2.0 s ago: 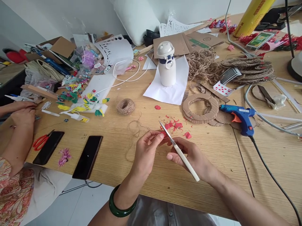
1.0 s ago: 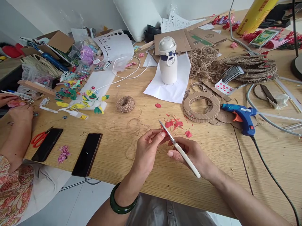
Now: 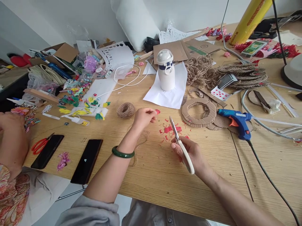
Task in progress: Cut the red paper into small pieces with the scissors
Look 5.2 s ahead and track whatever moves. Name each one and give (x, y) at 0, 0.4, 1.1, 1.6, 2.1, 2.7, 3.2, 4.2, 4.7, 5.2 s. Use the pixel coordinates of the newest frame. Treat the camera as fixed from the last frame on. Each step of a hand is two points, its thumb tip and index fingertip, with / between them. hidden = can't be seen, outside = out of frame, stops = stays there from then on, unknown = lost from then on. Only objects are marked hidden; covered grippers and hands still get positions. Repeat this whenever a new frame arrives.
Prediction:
white-handled scissors: (181, 145) (182, 144) (199, 130) (197, 132) (189, 136) (189, 139) (180, 150) stops
small red paper piece: (167, 130) (167, 130) (169, 129) (166, 129) (167, 136) (177, 141) (164, 129) (170, 131) stops
left hand: (157, 112)/(157, 114) (156, 111)/(156, 113) (168, 131)/(169, 129) (165, 129)/(164, 130) (167, 134)/(168, 131) (178, 141)/(178, 142) (163, 131)/(163, 132) (169, 133)/(171, 137) (169, 133)/(170, 139) (169, 134)/(171, 140)
right hand: (169, 144)/(173, 147) (170, 144)/(175, 147) (191, 124)/(189, 132) (189, 126)/(186, 133) (177, 137)/(180, 134) (175, 141)/(180, 135) (167, 153)/(171, 151) stops

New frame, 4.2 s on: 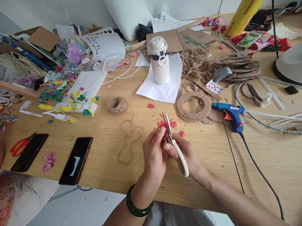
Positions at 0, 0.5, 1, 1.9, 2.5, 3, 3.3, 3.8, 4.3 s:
white-handled scissors: (174, 144) (174, 144) (174, 144) (171, 145) (171, 147) (170, 147) (171, 146) (180, 139) (177, 140)
small red paper piece: (164, 126) (163, 126) (163, 126) (156, 128) (153, 128) (153, 128) (150, 129) (166, 146) (168, 146)
left hand: (164, 128)/(166, 132) (163, 128)/(165, 134) (163, 129)/(166, 135) (158, 128)/(160, 131) (155, 127)/(156, 130) (154, 127)/(155, 130) (153, 126)/(154, 130) (169, 145)/(169, 147) (171, 147)/(170, 149)
right hand: (161, 148)/(165, 147) (162, 147)/(165, 147) (162, 147)/(164, 147) (159, 148)/(164, 148) (158, 150)/(164, 150) (157, 150)/(164, 150) (158, 150)/(164, 148) (165, 142)/(169, 134) (167, 144)/(168, 137)

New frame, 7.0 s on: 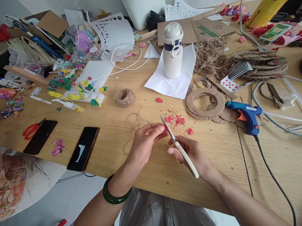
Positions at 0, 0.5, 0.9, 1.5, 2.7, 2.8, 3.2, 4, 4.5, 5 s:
white-handled scissors: (178, 146) (178, 146) (178, 146) (178, 147) (189, 136) (187, 138) (179, 148) stops
small red paper piece: (165, 128) (164, 127) (163, 127) (162, 127) (175, 138) (172, 136) (163, 131) (164, 132) (163, 132) (161, 133)
left hand: (164, 126)/(165, 127) (166, 128)/(165, 128) (164, 127)/(164, 128) (162, 126)/(162, 127) (176, 138)/(176, 139) (173, 135)/(172, 138) (165, 130)/(164, 131) (165, 131)/(165, 132) (163, 130)/(163, 131) (162, 130)/(162, 131)
right hand: (165, 151)/(170, 148) (165, 149)/(170, 148) (164, 150)/(170, 148) (164, 150)/(170, 150) (174, 137)/(178, 132) (171, 140)/(175, 136) (164, 154)/(170, 148) (164, 154)/(169, 149) (164, 154)/(169, 150) (162, 155)/(168, 152)

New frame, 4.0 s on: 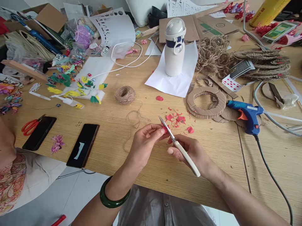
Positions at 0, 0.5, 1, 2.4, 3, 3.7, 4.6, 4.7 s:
white-handled scissors: (179, 146) (178, 147) (178, 147) (188, 136) (194, 133) (182, 146) stops
small red paper piece: (165, 130) (163, 130) (162, 131) (172, 143) (178, 135) (169, 127) (167, 126) (166, 125)
left hand: (166, 129)/(166, 130) (164, 128)/(163, 129) (162, 128)/(162, 129) (173, 141)/(172, 143) (178, 136)/(179, 136) (168, 125)/(168, 127) stops
right hand: (164, 151)/(170, 147) (164, 152)/(169, 148) (163, 152)/(169, 150) (172, 138)/(177, 133) (179, 134)/(185, 130) (166, 150)/(170, 144) stops

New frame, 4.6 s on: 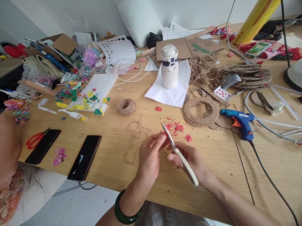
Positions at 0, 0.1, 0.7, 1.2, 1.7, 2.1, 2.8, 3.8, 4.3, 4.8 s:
white-handled scissors: (179, 153) (178, 153) (188, 144) (194, 141) (180, 153) (178, 155) stops
small red paper piece: (165, 135) (164, 135) (173, 148) (178, 145) (163, 137) (163, 138) (165, 139) (165, 140) (163, 139) (161, 139)
left hand: (165, 135)/(165, 137) (165, 135)/(165, 136) (174, 147)/(174, 149) (176, 146)/(178, 145) (164, 138)/(163, 138) (163, 138)/(163, 138) (165, 139)/(164, 139) (164, 139)/(165, 139) (163, 139)/(163, 139) (161, 137)/(162, 138)
right hand: (165, 158)/(169, 154) (165, 158)/(169, 154) (173, 146)/(177, 141) (179, 140)/(182, 135) (166, 159)/(171, 152) (164, 162)/(169, 155) (164, 161)/(173, 158) (163, 161)/(168, 156) stops

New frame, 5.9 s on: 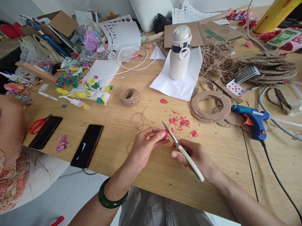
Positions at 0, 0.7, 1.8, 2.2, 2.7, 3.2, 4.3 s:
white-handled scissors: (182, 151) (182, 151) (185, 143) (191, 140) (194, 140) (210, 128) (207, 130)
small red paper piece: (166, 132) (165, 132) (163, 126) (161, 101) (164, 101) stops
small red paper piece: hidden hidden (173, 121) (173, 121) (173, 121) (174, 121) (190, 131)
left hand: (166, 132)/(166, 134) (165, 131)/(165, 133) (161, 126)/(161, 127) (163, 100)/(161, 102) (161, 99)/(160, 102) (173, 118)/(173, 118) (195, 132)/(195, 133)
right hand: (168, 155)/(173, 152) (168, 155)/(173, 153) (173, 144)/(176, 146) (179, 137)/(182, 143) (183, 136)/(182, 141) (200, 121)/(200, 134) (192, 130)/(197, 124)

